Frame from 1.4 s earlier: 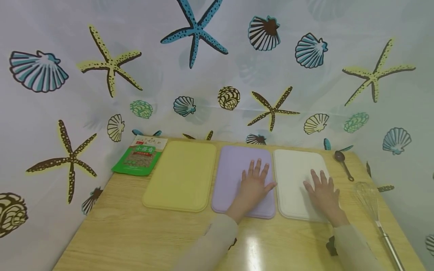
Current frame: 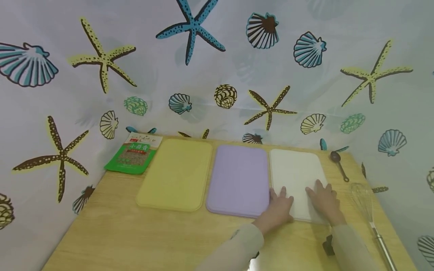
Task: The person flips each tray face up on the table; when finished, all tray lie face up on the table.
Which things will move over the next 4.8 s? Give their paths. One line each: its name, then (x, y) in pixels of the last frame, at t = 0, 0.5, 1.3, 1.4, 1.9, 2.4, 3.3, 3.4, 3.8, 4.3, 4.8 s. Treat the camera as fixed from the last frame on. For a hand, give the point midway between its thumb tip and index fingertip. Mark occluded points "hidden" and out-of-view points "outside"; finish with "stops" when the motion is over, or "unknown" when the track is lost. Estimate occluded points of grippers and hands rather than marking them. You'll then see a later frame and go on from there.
white tray: (301, 184) (301, 184) (304, 183) (304, 181) (305, 178) (306, 177) (306, 173) (307, 172) (307, 169) (306, 164) (305, 162)
left hand: (275, 202) (274, 203) (274, 202) (275, 199) (276, 197) (275, 196) (278, 193) (278, 193) (279, 190) (281, 187) (287, 182)
right hand: (292, 180) (292, 179) (305, 175) (308, 172) (312, 171) (312, 169) (310, 161) (312, 160) (311, 156) (306, 148) (299, 144)

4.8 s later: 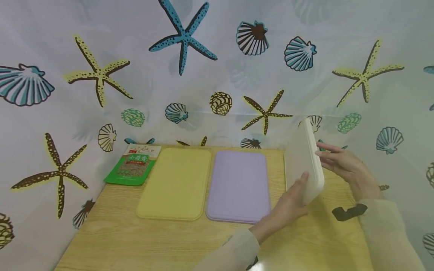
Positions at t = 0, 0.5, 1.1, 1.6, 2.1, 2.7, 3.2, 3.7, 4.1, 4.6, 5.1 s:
white tray: (302, 164) (298, 163) (293, 162) (291, 164) (289, 165) (284, 167) (280, 172) (281, 176) (285, 176) (297, 178) (303, 183)
left hand: (286, 185) (285, 179) (283, 174) (281, 173) (278, 175) (268, 172) (255, 171) (251, 176) (248, 179) (254, 187) (256, 192)
right hand: (296, 146) (287, 145) (279, 145) (274, 146) (272, 147) (278, 175) (274, 184) (279, 184) (287, 180) (300, 180) (308, 181)

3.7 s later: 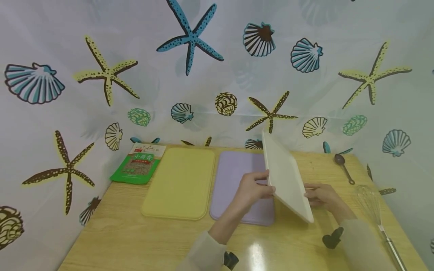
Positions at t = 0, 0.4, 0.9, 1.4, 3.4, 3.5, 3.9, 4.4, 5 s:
white tray: (285, 177) (290, 177) (302, 180) (308, 185) (313, 190) stops
left hand: (255, 176) (253, 180) (259, 187) (261, 192) unknown
right hand: (283, 185) (292, 181) (305, 182) (313, 183) (320, 186) (320, 186) (317, 184) (298, 173) (263, 168)

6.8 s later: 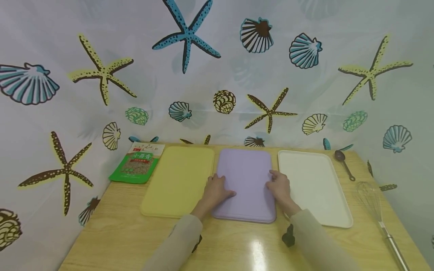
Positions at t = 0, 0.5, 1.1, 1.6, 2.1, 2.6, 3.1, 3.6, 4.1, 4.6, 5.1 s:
purple tray: (245, 184) (245, 182) (246, 180) (245, 181) (247, 179) (250, 176) (252, 174) (251, 171) (251, 171) (246, 174) (245, 175)
left hand: (217, 181) (218, 179) (218, 178) (218, 181) (221, 194) (223, 198) (227, 198) (232, 195) (236, 186) (235, 183) (232, 185)
right hand: (254, 174) (258, 168) (258, 164) (257, 162) (257, 159) (256, 154) (255, 148) (247, 142) (240, 140) (229, 142) (227, 143)

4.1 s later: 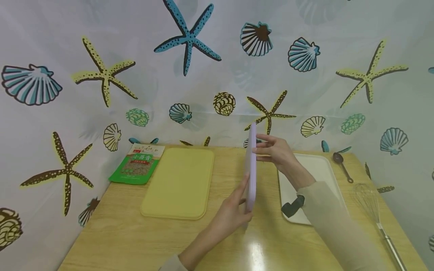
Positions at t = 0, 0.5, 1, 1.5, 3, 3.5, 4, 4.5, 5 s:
purple tray: (251, 172) (245, 175) (244, 176) (241, 178) (241, 183) (244, 184) stops
left hand: (236, 187) (235, 184) (232, 185) (222, 184) (199, 183) (200, 189) (203, 191) stops
right hand: (240, 142) (229, 143) (227, 144) (242, 173) (253, 178) (257, 175) stops

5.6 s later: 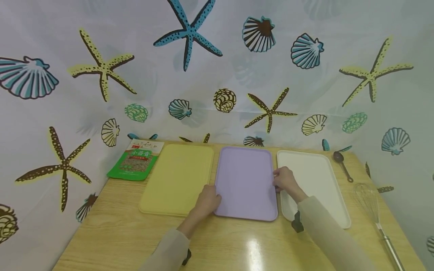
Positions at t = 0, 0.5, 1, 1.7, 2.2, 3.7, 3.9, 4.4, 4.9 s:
left hand: (205, 190) (201, 184) (169, 174) (156, 174) (154, 176) (153, 180) (154, 180) (154, 181) (157, 184)
right hand: (258, 174) (258, 169) (240, 167) (206, 172) (194, 176) (198, 172) (198, 170) (196, 166) (194, 162)

